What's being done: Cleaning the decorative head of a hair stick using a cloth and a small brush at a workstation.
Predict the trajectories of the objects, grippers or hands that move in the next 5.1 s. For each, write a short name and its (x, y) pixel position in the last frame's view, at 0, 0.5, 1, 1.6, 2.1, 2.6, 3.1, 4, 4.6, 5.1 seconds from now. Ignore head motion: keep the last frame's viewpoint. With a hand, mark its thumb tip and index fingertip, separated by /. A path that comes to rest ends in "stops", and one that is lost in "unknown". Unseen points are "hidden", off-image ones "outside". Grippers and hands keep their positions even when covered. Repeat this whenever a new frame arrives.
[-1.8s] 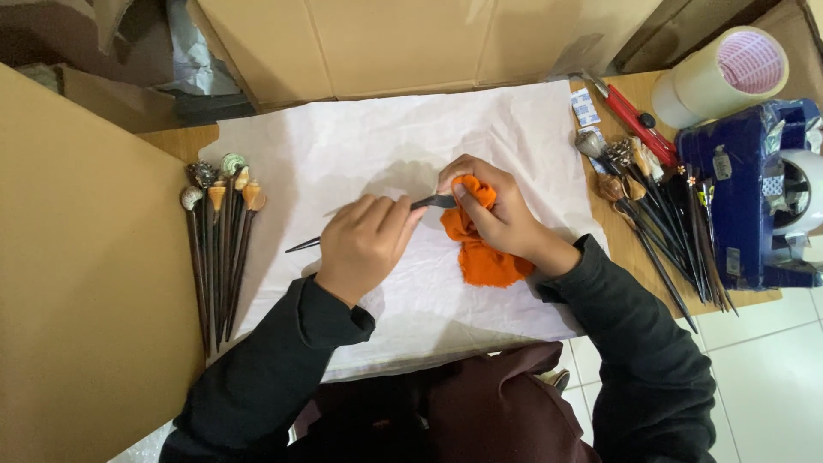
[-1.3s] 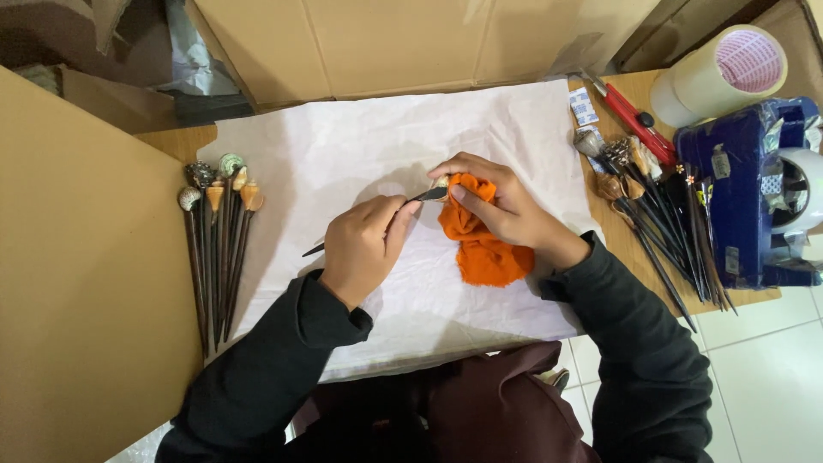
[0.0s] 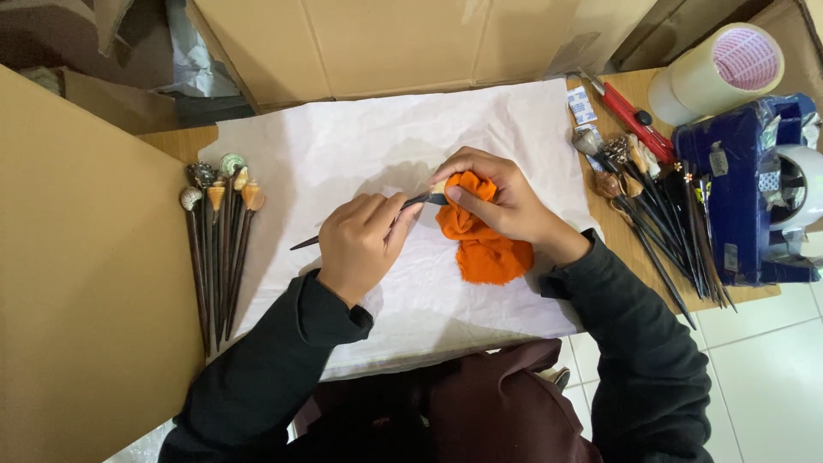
orange cloth: (481, 234) (480, 235) (480, 235) (484, 230) (487, 231) (488, 231) (489, 231) (494, 220) (485, 224) (484, 227)
right hand: (446, 187)/(432, 181) (440, 194)/(434, 188) (440, 199)/(436, 192) (449, 194)/(442, 191) (454, 199)/(444, 201) (450, 190)/(434, 194) (448, 188)/(433, 186) (505, 170)/(522, 137) (460, 191)/(464, 177) (448, 191)/(452, 179)

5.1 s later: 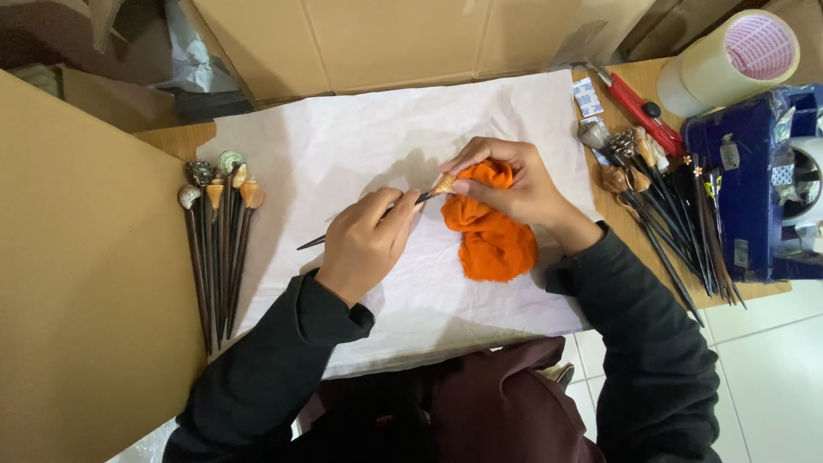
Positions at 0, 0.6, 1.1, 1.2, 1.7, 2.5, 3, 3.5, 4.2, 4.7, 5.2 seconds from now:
dark hair stick with tan shell head: (422, 197) (422, 197) (418, 192) (416, 191) (420, 195) (424, 205) (421, 201) (422, 207) (424, 208) (422, 209) (410, 210)
orange cloth: (487, 225) (489, 225) (489, 225) (488, 228) (482, 228) (487, 234) (481, 236) (482, 243) (484, 238) stops
left hand: (413, 204)/(417, 195) (415, 205)/(417, 195) (411, 201)/(412, 191) (410, 200)/(410, 190) (405, 201)/(413, 194) (409, 206)/(416, 205) (411, 204)/(413, 205) (409, 206)/(414, 210) (410, 207)/(414, 210) (410, 207)/(416, 209) (413, 215)/(401, 218)
right hand: (450, 188)/(455, 175) (447, 186)/(449, 170) (472, 179)/(465, 176) (468, 180)/(461, 180) (443, 189)/(440, 165) (458, 203)/(441, 196) (438, 205)/(433, 187) (435, 211)/(431, 198) (438, 209)/(433, 196) (445, 212)/(437, 196) (447, 217)/(438, 200)

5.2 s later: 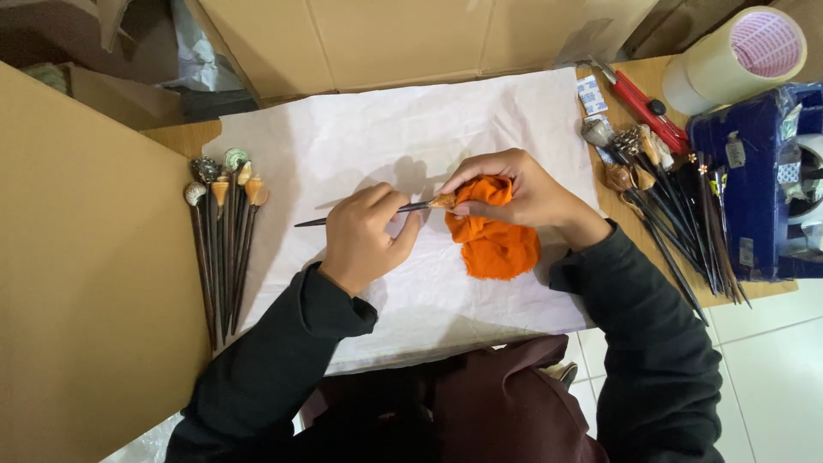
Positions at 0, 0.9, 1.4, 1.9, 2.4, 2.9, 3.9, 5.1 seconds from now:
left hand: (417, 210)/(405, 214) (425, 210)/(415, 207) (429, 208)/(416, 201) (430, 209)/(418, 202) (428, 209)/(418, 201) (423, 205)/(413, 201) stops
right hand: (450, 212)/(442, 195) (442, 204)/(437, 188) (447, 202)/(440, 188) (454, 198)/(443, 195) (448, 203)/(443, 193) (474, 154)/(468, 157) (447, 181)/(434, 170) (460, 170)/(444, 177)

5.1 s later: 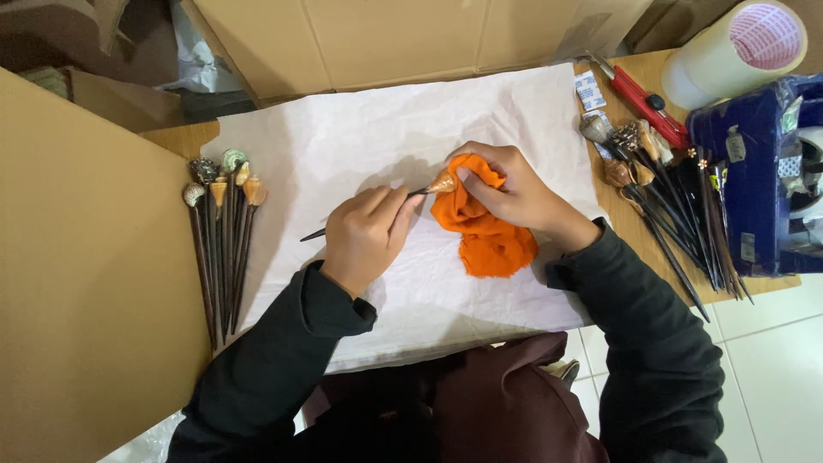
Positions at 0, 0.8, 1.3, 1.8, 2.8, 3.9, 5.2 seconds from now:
left hand: (419, 200)/(409, 194) (419, 202)/(406, 195) (414, 201)/(407, 205) (405, 195)/(404, 215) (393, 186)/(381, 229) (418, 202)/(405, 194) (414, 197)/(401, 198)
right hand: (458, 167)/(441, 173) (458, 169)/(438, 171) (454, 167)/(438, 172) (453, 167)/(441, 159) (462, 177)/(461, 167) (454, 172)/(447, 164) (455, 175)/(440, 168)

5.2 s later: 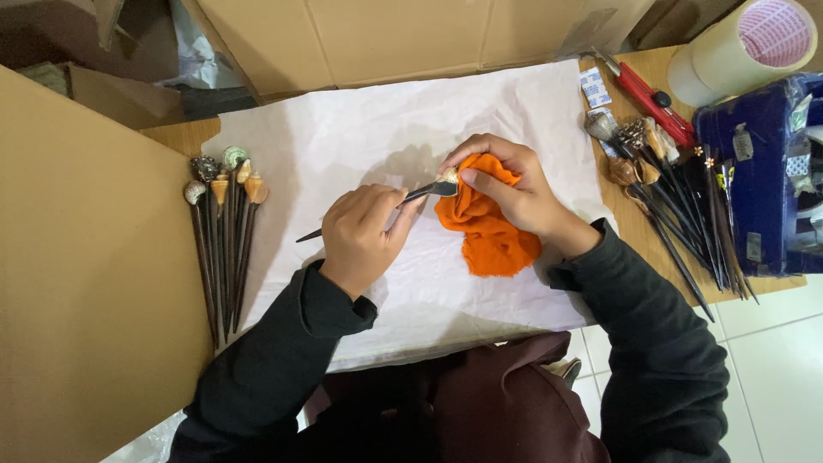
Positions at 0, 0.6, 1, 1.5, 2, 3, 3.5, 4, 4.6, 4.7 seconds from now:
right hand: (460, 173)/(445, 166) (468, 172)/(451, 177) (462, 170)/(448, 168) (465, 175)/(446, 166) (476, 180)/(480, 170) (460, 176)/(461, 171) (458, 157)/(455, 146) (462, 170)/(464, 157) (457, 174)/(452, 169) (458, 175)/(454, 170)

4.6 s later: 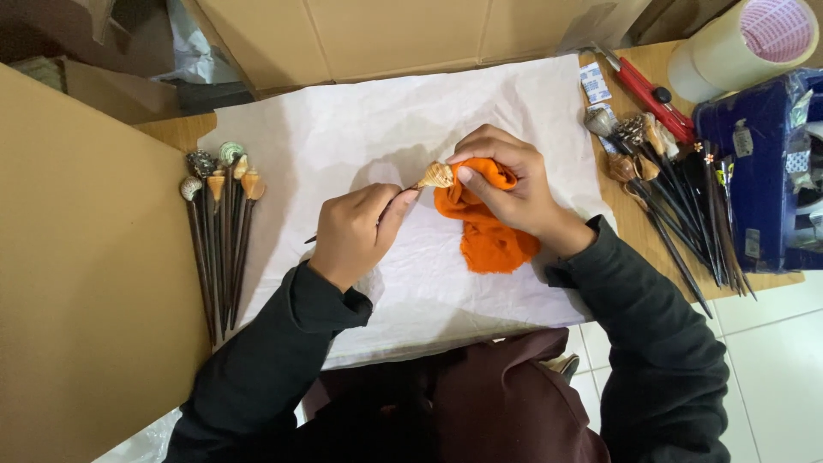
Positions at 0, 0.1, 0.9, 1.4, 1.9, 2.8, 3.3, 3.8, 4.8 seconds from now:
left hand: (414, 194)/(402, 204) (416, 196)/(399, 203) (421, 199)/(406, 195) (423, 199)/(410, 195) (420, 202)/(416, 194) (414, 198)/(410, 188) stops
right hand: (457, 169)/(451, 163) (457, 170)/(453, 165) (457, 161)/(448, 166) (454, 169)/(440, 172) (454, 170)/(437, 170) (454, 168)/(442, 168) (452, 169)/(437, 174) (457, 161)/(440, 158) (457, 160)/(461, 180)

